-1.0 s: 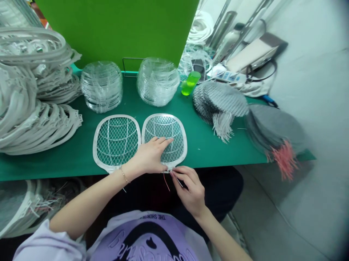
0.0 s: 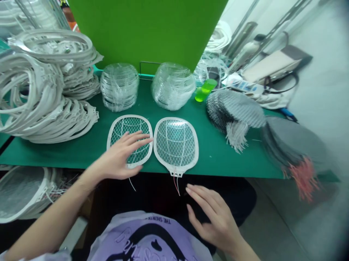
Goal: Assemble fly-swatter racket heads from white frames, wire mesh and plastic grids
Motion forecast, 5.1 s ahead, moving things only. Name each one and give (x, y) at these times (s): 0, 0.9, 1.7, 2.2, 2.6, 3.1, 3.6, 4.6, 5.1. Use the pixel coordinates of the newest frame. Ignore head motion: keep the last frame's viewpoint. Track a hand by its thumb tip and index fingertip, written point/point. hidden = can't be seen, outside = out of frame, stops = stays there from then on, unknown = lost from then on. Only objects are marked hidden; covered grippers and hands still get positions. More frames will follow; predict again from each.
white racket frame with coarse wire mesh: (130, 139) (130, 139) (130, 139) (130, 139) (128, 140) (177, 151) (184, 137) (187, 138) (187, 138)
left hand: (143, 165)/(155, 141) (132, 170)/(138, 169) (133, 174)/(136, 171) (125, 180)/(139, 166) (86, 166)/(93, 164) (161, 142)/(159, 141) (164, 132)/(160, 129) (178, 148)/(177, 131) (177, 149)/(177, 132)
right hand: (191, 201)/(183, 189) (135, 180)/(127, 174) (140, 184)/(136, 186) (132, 199)/(133, 196) (119, 164)/(115, 163) (212, 152)/(203, 145) (204, 134)/(199, 130) (187, 145)/(199, 126) (192, 124)/(196, 112)

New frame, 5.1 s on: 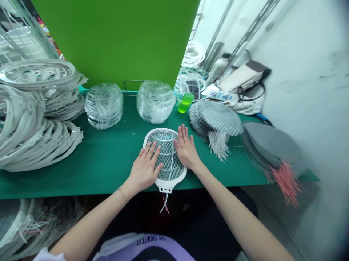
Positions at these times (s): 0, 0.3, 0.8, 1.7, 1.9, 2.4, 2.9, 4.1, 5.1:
small green plastic bottle: (185, 103) (185, 103) (185, 103) (185, 103) (185, 103) (185, 103) (192, 94) (146, 130) (109, 133)
left hand: (162, 164)/(161, 147) (162, 147)/(161, 134) (172, 151)/(164, 128) (174, 155)/(173, 135) (180, 175)/(175, 150) (166, 171)/(165, 151) (143, 163)/(145, 147) (155, 179)/(153, 153) (154, 177)/(154, 162)
right hand: (175, 138)/(178, 125) (171, 140)/(173, 130) (163, 140)/(163, 127) (172, 133)/(170, 123) (172, 132)/(172, 121) (173, 133)/(183, 115) (188, 93)/(196, 89) (141, 120)/(146, 120) (99, 132)/(103, 128)

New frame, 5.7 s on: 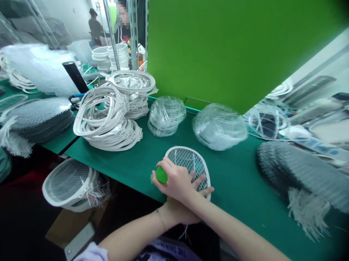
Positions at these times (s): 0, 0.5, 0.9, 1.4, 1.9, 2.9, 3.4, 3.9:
white racket frame with coarse wire mesh: (187, 174) (187, 174) (187, 174) (187, 174) (186, 185) outside (145, 200) (44, 187)
white racket frame with layered mesh and red wire: (187, 175) (187, 175) (187, 175) (187, 175) (186, 187) outside (146, 204) (45, 189)
small green plastic bottle: (160, 175) (171, 200) (184, 223) (256, 149) (257, 150) (257, 150) (257, 150) hidden
left hand: (210, 209)/(215, 190) (179, 157)/(187, 152) unknown
right hand: (153, 169)/(157, 166) (168, 192)/(170, 190) (179, 213)/(180, 210) (260, 137)/(272, 141) (202, 162)/(197, 163) outside (158, 242)/(163, 255) (142, 205)/(141, 194)

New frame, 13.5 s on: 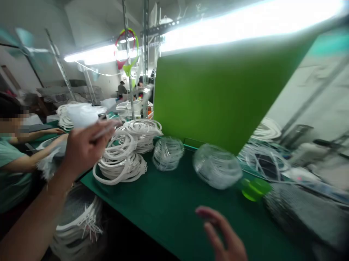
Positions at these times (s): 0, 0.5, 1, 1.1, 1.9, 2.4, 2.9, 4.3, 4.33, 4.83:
empty white oval frame: (104, 130) (188, 241) (193, 236) (188, 234) (174, 222) (174, 218) stops
empty white oval frame: (105, 128) (186, 237) (241, 237) (263, 245) (243, 253) stops
oval wire mesh sheet: hidden hidden hidden hidden hidden hidden outside (195, 221) (194, 220) (184, 213)
oval wire mesh sheet: hidden hidden hidden hidden hidden hidden outside (203, 230) (203, 229) (211, 227)
left hand: (112, 132)/(116, 127) (160, 224)/(165, 226) (184, 252)/(200, 240) (177, 256)/(198, 255) (166, 214)/(172, 196) (173, 219)/(181, 207) (182, 226)/(188, 212) (177, 216)/(174, 204) (177, 216)/(175, 202) (159, 196)/(170, 198)
right hand: (224, 215)/(214, 202) outside outside outside (326, 241)/(331, 233) (323, 242)/(326, 237) outside (223, 228)/(227, 227) (223, 228)/(227, 226) (227, 225)/(229, 224)

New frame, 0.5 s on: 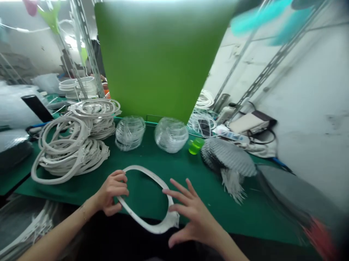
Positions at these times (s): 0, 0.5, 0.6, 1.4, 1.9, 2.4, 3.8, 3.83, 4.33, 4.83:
empty white oval frame: (147, 201) (153, 195) (150, 195) (137, 191) (138, 188) stops
empty white oval frame: (148, 198) (185, 181) (196, 181) (187, 190) stops
oval wire mesh sheet: hidden hidden hidden hidden hidden (269, 133) (152, 184) (151, 184) (144, 181) (130, 171)
oval wire mesh sheet: hidden hidden hidden hidden hidden (271, 136) (161, 187) (161, 186) (165, 183) (187, 191)
left hand: (121, 199)/(126, 199) (145, 210)/(156, 196) (141, 215)/(156, 207) (131, 188)/(133, 171) (133, 190)/(139, 178) (140, 193)/(145, 179) (135, 186)/(135, 177) (135, 187)/(136, 176) (119, 175)/(132, 174) (117, 180)/(115, 168)
right hand: (167, 237)/(169, 214) (181, 212)/(176, 203) (186, 209)/(180, 200) (226, 164)/(229, 159) (224, 165)/(226, 162) (264, 147)/(267, 142) (171, 181)/(176, 178) (171, 180)/(176, 178) (172, 178)/(175, 177) (214, 173)/(219, 175)

